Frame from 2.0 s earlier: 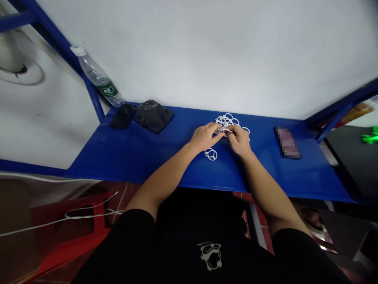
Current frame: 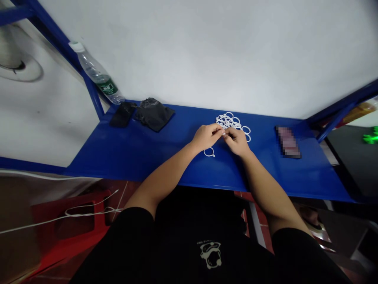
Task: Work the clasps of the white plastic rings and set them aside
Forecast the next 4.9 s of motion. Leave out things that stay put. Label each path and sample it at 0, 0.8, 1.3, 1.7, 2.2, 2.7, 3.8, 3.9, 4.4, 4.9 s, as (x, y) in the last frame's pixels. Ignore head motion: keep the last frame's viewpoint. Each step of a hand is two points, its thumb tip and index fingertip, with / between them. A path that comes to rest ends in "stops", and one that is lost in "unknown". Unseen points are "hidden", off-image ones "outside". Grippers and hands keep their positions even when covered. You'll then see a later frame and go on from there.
bunch of white plastic rings: (229, 123) (226, 125) (229, 123) (229, 123) (229, 123) (228, 128) (218, 126) (217, 126) (216, 125) (216, 123)
white plastic ring: (209, 151) (209, 151) (218, 138) (219, 134) (225, 132) hidden hidden hidden hidden hidden
left hand: (222, 131)/(223, 133) (215, 141)/(219, 139) (214, 134)/(215, 136) (215, 130)/(216, 131) (219, 134)/(220, 134) (224, 147)/(222, 122) (221, 143)/(217, 119) (220, 142)/(215, 120) (215, 136)/(215, 120) (209, 131)/(213, 120)
right hand: (222, 135)/(225, 139) (234, 126)/(231, 121) (223, 131)/(221, 128) (224, 133)/(220, 135) (229, 133)/(223, 132) (236, 123)/(240, 116) (217, 123)/(220, 118) (215, 125)/(219, 119) (221, 131)/(220, 125) (219, 137)/(219, 139)

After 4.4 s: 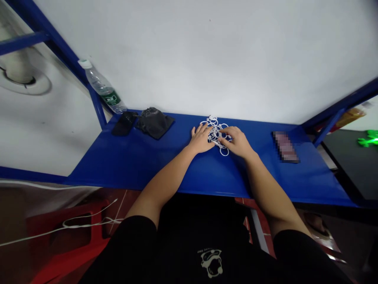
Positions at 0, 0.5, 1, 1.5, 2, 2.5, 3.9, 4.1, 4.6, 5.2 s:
white plastic ring: hidden (217, 142) (223, 136) (229, 136) (220, 131) (220, 131) (204, 162) stops
white plastic ring: hidden hidden hidden hidden hidden hidden (221, 149) (220, 148) (222, 141) (221, 142)
left hand: (214, 143)/(214, 127) (208, 138)/(212, 127) (217, 134)/(222, 130) (220, 138)/(221, 136) (217, 134)/(217, 135) (219, 136)/(218, 136) (220, 146)/(220, 143) (220, 149)/(221, 144) (220, 139)/(221, 136) (220, 137)/(220, 139)
right hand: (219, 138)/(218, 132) (218, 144)/(218, 145) (223, 133)/(221, 136) (223, 131)/(223, 132) (219, 134)/(220, 134) (219, 135)/(221, 136) (226, 147)/(224, 144) (224, 145)/(224, 143) (224, 137)/(222, 137) (220, 138)/(220, 139)

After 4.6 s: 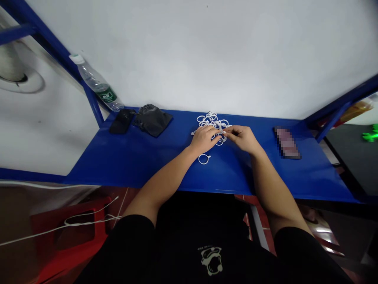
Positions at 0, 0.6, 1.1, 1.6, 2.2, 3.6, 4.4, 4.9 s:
white plastic ring: (221, 137) (221, 139) (223, 152) (222, 149) (222, 149) (226, 154) stops
white plastic ring: hidden hidden hidden (222, 138) (223, 134) (218, 154) (217, 158) (217, 158)
left hand: (220, 135)/(220, 133) (219, 133)/(219, 135) (217, 137)/(219, 136) (219, 142)/(218, 145) (219, 136)/(221, 131) (225, 158)/(222, 154) (219, 133)/(221, 134) (219, 133)/(218, 136)
right hand: (223, 134)/(222, 133) (219, 134)/(220, 136) (218, 153)/(219, 151) (224, 141)/(222, 138) (223, 133)/(221, 133) (225, 139)/(221, 136) (223, 133)/(219, 134) (221, 133)/(222, 136)

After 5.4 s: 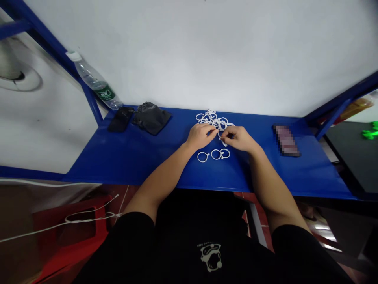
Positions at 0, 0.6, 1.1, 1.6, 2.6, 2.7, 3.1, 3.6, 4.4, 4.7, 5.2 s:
white plastic ring: (224, 142) (218, 148) stops
white plastic ring: hidden (216, 131) (217, 129) (220, 137) (205, 153) stops
white plastic ring: hidden hidden hidden hidden (230, 126) (231, 127) (230, 129) (224, 130) (223, 136) (221, 146) (221, 146)
left hand: (216, 130)/(215, 133) (213, 130)/(214, 131) (214, 131)/(216, 131) (217, 134)/(216, 137) (209, 130)/(203, 137) (209, 131)/(204, 137) (214, 137)/(214, 138) (218, 139)/(218, 140) (213, 128)/(213, 130) (209, 126)/(210, 128) (215, 135)/(216, 135)
right hand: (221, 138)/(223, 140) (221, 137)/(217, 133) (222, 134)/(217, 127) (220, 135)/(220, 137) (233, 128)/(229, 124) (233, 130)/(228, 125) (229, 129)/(225, 125) (222, 130)/(222, 131) (221, 135)/(221, 137) (221, 134)/(219, 134) (222, 130)/(216, 128)

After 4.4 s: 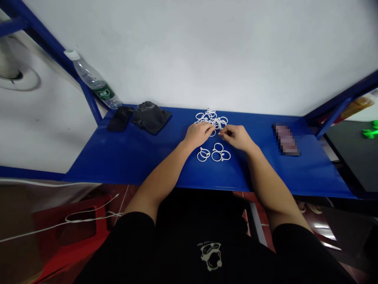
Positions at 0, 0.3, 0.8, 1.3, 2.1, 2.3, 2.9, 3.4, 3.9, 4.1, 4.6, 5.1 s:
white plastic ring: (223, 136) (221, 145) stops
white plastic ring: (211, 133) (211, 133) (217, 131) (216, 133) (214, 156) stops
white plastic ring: hidden hidden hidden hidden (230, 130) (231, 130) (223, 132) (221, 137) (229, 147) stops
left hand: (213, 127)/(213, 130) (209, 126)/(210, 127) (215, 134)/(216, 134) (215, 132)/(216, 134) (213, 137)/(213, 138) (214, 138)/(214, 137) (216, 134)/(218, 133) (217, 133)/(217, 136) (215, 136)/(215, 138) (216, 137)/(216, 138) (216, 137)/(217, 135) (216, 133)/(215, 137)
right hand: (221, 135)/(221, 136) (221, 134)/(219, 134) (222, 130)/(217, 128) (218, 132)/(217, 133) (218, 139)/(217, 139) (229, 132)/(225, 128) (221, 131)/(221, 133) (218, 133)/(221, 135) (222, 132)/(221, 132) (221, 133)/(218, 126) (225, 134)/(224, 132) (219, 134)/(216, 134)

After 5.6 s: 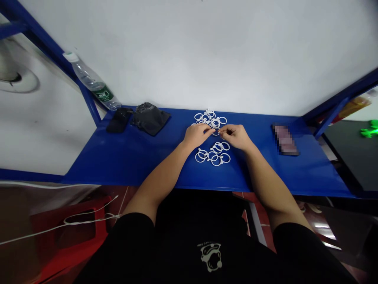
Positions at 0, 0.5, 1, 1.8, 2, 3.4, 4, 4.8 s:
white plastic ring: (194, 127) (194, 127) (194, 127) (194, 127) (194, 127) (195, 127) (205, 125) (214, 129)
left hand: (213, 129)/(211, 131) (212, 133)/(213, 132) (210, 133)/(214, 130) (213, 132)/(215, 132) (214, 131)/(214, 133) (197, 130)/(194, 124) (208, 129)/(209, 118) (216, 132)/(218, 127)
right hand: (220, 133)/(218, 134) (219, 132)/(217, 127) (219, 133)/(216, 133) (216, 131)/(215, 133) (215, 131)/(215, 131) (216, 136)/(213, 137) (215, 132)/(213, 127) (217, 128)/(215, 129)

